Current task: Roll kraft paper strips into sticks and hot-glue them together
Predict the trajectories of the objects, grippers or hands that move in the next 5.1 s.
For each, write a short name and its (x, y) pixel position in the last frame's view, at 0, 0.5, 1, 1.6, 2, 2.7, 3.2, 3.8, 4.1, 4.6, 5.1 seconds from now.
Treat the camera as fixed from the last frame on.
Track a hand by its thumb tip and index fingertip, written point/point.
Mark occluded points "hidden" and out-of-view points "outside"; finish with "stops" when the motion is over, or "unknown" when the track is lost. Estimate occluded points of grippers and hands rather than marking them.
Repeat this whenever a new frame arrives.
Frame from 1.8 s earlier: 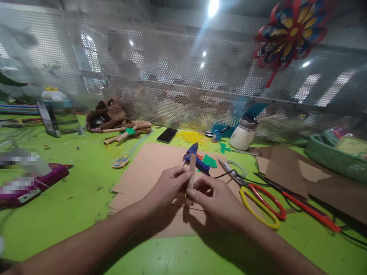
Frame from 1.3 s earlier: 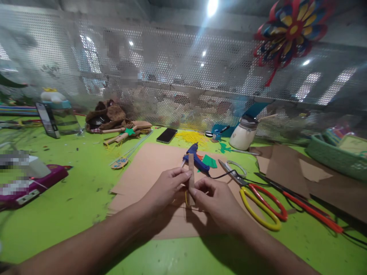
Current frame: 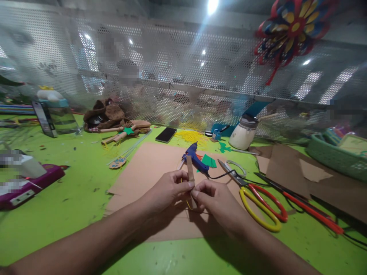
folded brown kraft paper strip bundle: (192, 183) (190, 180) (189, 179) (189, 179) (192, 184) (198, 189) (199, 191) (198, 189) (197, 188) (196, 184) (190, 181)
thin yellow string: (188, 204) (187, 202) (185, 202) (185, 200) (186, 206) (189, 211) (188, 194) (188, 191) (187, 190) (189, 212) (187, 204)
left hand: (198, 184)/(192, 184) (195, 183)/(190, 180) (194, 182)/(190, 179) (192, 181)/(188, 179) (197, 184)/(194, 182) (202, 205)/(201, 192) (202, 205)/(203, 192) (201, 203)/(203, 189) (199, 205)/(204, 189) (198, 198)/(202, 182) (196, 177)/(194, 179)
right hand: (190, 189)/(194, 198) (190, 190)/(193, 203) (189, 195)/(193, 204) (190, 198)/(192, 204) (198, 183)/(196, 190) (198, 181)/(197, 186) (196, 184)/(195, 186) (194, 186)/(191, 184) (196, 185)/(190, 183) (193, 186)/(189, 181) (195, 184)/(191, 189)

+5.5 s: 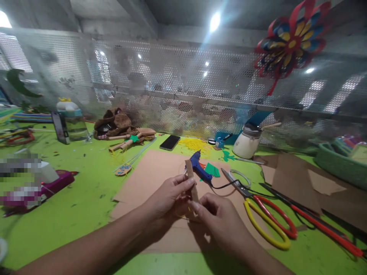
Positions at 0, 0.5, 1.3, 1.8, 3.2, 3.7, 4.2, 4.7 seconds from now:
folded brown kraft paper strip bundle: (192, 186) (189, 189) (189, 192) (187, 193) (196, 185) (197, 189) (198, 196) (206, 172)
thin yellow string: (188, 214) (187, 208) (188, 213) hidden hidden (180, 214) (185, 205) (188, 197)
left hand: (196, 180)/(194, 184) (191, 176)/(187, 181) (187, 170)/(187, 174) (187, 170)/(185, 173) (199, 188)/(204, 186) (197, 187)/(203, 186) (196, 185)/(203, 195) (174, 156)/(173, 158)
right hand: (193, 203)/(198, 217) (194, 208)/(200, 221) (193, 212)/(200, 224) (192, 215)/(201, 229) (196, 208)/(200, 211) (217, 182)/(212, 179) (217, 194)/(209, 191) (217, 183)/(214, 184)

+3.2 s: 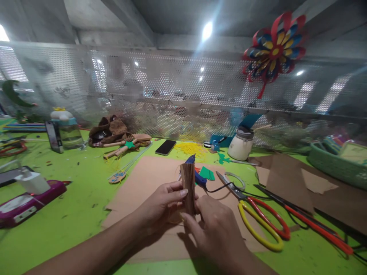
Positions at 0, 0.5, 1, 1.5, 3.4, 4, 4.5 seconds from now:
folded brown kraft paper strip bundle: (189, 190) (189, 194) (190, 202) (199, 176) (184, 199) (186, 197) (186, 196)
thin yellow string: hidden (173, 220) (177, 211) (181, 202) hidden hidden hidden
left hand: (191, 193)/(196, 190) (189, 192)/(195, 191) (187, 190)/(195, 200) (167, 162)/(166, 163) (186, 207)/(192, 208) (188, 204)/(191, 203) (189, 202)/(189, 204)
right hand: (188, 214)/(193, 217) (209, 186)/(204, 183) (209, 198)/(201, 196) (209, 187)/(207, 189) (199, 156)/(199, 154) (201, 156)/(202, 154) (192, 154)/(193, 152)

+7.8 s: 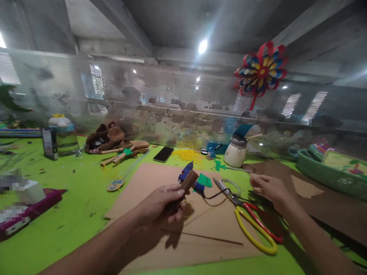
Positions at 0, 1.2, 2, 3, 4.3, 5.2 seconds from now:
folded brown kraft paper strip bundle: (182, 190) (186, 196) (189, 199) (190, 205) stops
thin yellow string: hidden hidden (180, 222) (176, 232) (201, 203) (209, 212)
left hand: (186, 193)/(187, 193) (191, 197)/(195, 195) (192, 203)/(196, 203) (193, 206)/(199, 211) (194, 205)/(194, 210) (195, 210)/(193, 215)

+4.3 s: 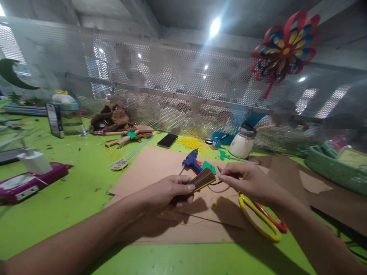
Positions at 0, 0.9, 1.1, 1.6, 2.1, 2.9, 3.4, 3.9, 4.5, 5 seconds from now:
folded brown kraft paper strip bundle: (197, 184) (196, 186) (199, 192) (200, 182) (224, 148) (213, 153) (194, 176) (196, 177) (203, 184) (203, 189)
thin yellow string: (205, 187) (213, 196) (207, 204) (210, 194) (194, 199) hidden hidden hidden (185, 223) (199, 185)
left hand: (198, 188)/(197, 193) (199, 192)/(196, 197) (202, 198)/(196, 204) (191, 163)/(197, 185) (151, 142)/(154, 137) (159, 146)/(161, 152) (202, 175)/(210, 187) (201, 181)/(201, 189) (205, 189)/(205, 196) (203, 192)/(200, 196)
right hand: (221, 175)/(224, 186) (229, 179)/(211, 166) (216, 199)/(201, 179) (218, 185)/(215, 188) (229, 157)/(230, 163) (219, 162)/(221, 168) (198, 182)/(198, 191) (193, 190)/(193, 194) (218, 161)/(216, 152) (215, 171)/(211, 163)

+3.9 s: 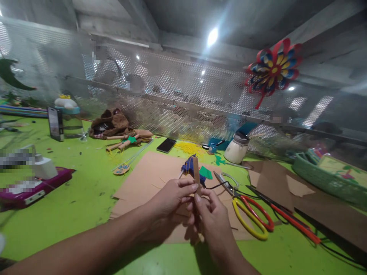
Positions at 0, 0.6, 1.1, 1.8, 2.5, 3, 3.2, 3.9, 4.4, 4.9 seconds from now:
folded brown kraft paper strip bundle: (197, 183) (203, 189) (203, 193) (197, 195) (199, 190) (200, 189) (201, 190) (190, 177) (152, 131) (170, 147)
thin yellow string: hidden (188, 224) (199, 190) (202, 193) (200, 187) (202, 185) (203, 186) (194, 172) (153, 124) (172, 141)
left hand: (201, 186)/(201, 194) (204, 193)/(204, 200) (202, 196)/(200, 200) (207, 197)/(199, 204) (202, 191)/(202, 202) (202, 192)/(203, 197) (203, 193)/(205, 196) (191, 179)/(193, 182) (153, 139)/(159, 137) (173, 152)/(176, 152)
right hand: (194, 194)/(193, 198) (216, 168)/(214, 160) (213, 177)/(209, 170) (208, 184)/(204, 178) (207, 183)/(205, 174) (212, 177)/(210, 173) (214, 176)/(211, 176) (222, 170)/(225, 178) (215, 166)/(213, 164) (194, 175)/(192, 170)

